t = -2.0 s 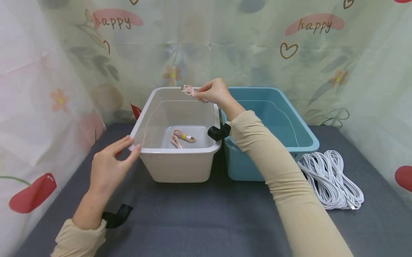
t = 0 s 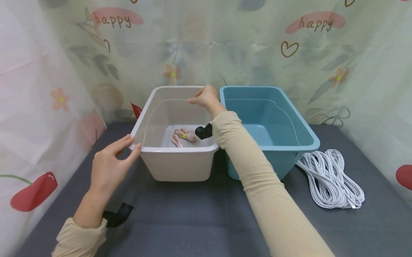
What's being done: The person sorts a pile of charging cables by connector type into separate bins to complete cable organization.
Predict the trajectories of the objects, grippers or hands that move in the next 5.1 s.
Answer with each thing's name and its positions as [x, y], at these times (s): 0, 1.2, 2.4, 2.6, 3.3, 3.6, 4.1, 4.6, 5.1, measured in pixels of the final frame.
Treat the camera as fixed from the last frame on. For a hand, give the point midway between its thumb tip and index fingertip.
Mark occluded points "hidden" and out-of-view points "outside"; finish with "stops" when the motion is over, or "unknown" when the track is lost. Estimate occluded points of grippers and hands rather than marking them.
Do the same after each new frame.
left hand: [140, 141] [142, 141] [199, 135] [215, 136] [244, 140] [245, 141] [242, 145] stops
right hand: [193, 100] [224, 96] [296, 124] [310, 128] [318, 160] [316, 166] [317, 174] stops

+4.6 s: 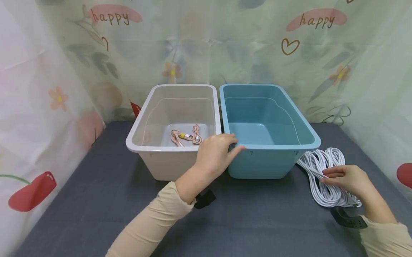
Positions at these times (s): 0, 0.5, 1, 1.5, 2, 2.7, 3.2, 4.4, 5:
white coiled cable: [320, 176] [320, 176] [323, 172] [327, 156] [334, 141] [337, 121] [330, 112] [283, 93] [273, 96]
right hand: [317, 176] [318, 174] [325, 167] [331, 157] [342, 143] [350, 124] [342, 112] [290, 91] [279, 92]

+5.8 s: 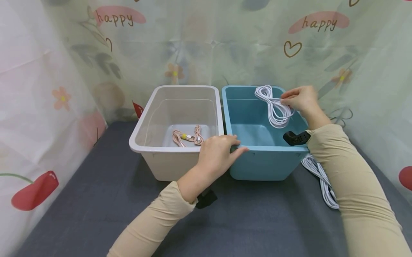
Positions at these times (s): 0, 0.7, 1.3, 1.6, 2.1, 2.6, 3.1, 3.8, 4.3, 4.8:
white coiled cable: [273, 105] [272, 111] [268, 138] stops
right hand: [279, 100] [277, 106] [276, 105] [280, 101] [290, 106] [307, 117] [323, 133] [326, 170] [326, 178] [324, 180]

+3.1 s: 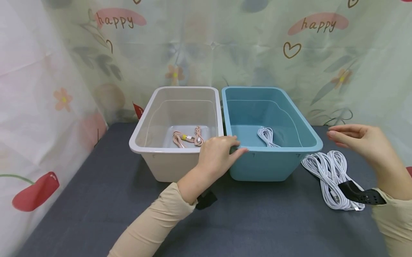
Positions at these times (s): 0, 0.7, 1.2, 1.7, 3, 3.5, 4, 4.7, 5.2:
white coiled cable: [327, 178] [327, 178] [327, 178] [327, 178] [333, 159] [336, 147] [339, 135] [343, 120] [336, 106]
right hand: [323, 133] [326, 171] [326, 179] [324, 181] [332, 163] [338, 152] [343, 141] [350, 124] [343, 111]

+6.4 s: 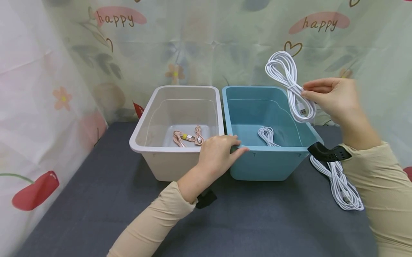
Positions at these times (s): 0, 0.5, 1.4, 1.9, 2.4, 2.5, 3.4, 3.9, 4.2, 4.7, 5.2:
white coiled cable: [292, 87] [274, 91] [264, 97] [264, 104] [261, 107] [259, 121] [252, 136] stops
right hand: [296, 92] [279, 93] [269, 96] [267, 102] [265, 106] [265, 107] [273, 102] [284, 108] [295, 115] [317, 127] [327, 153]

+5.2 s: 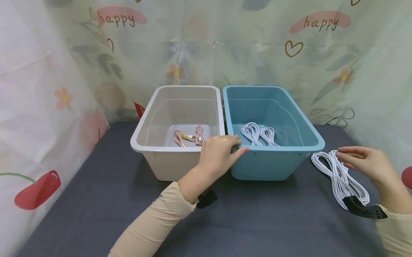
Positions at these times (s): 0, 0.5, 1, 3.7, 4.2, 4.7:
white coiled cable: [342, 178] [342, 178] [341, 177] hidden hidden [333, 106]
right hand: [328, 153] [335, 169] [335, 176] unknown

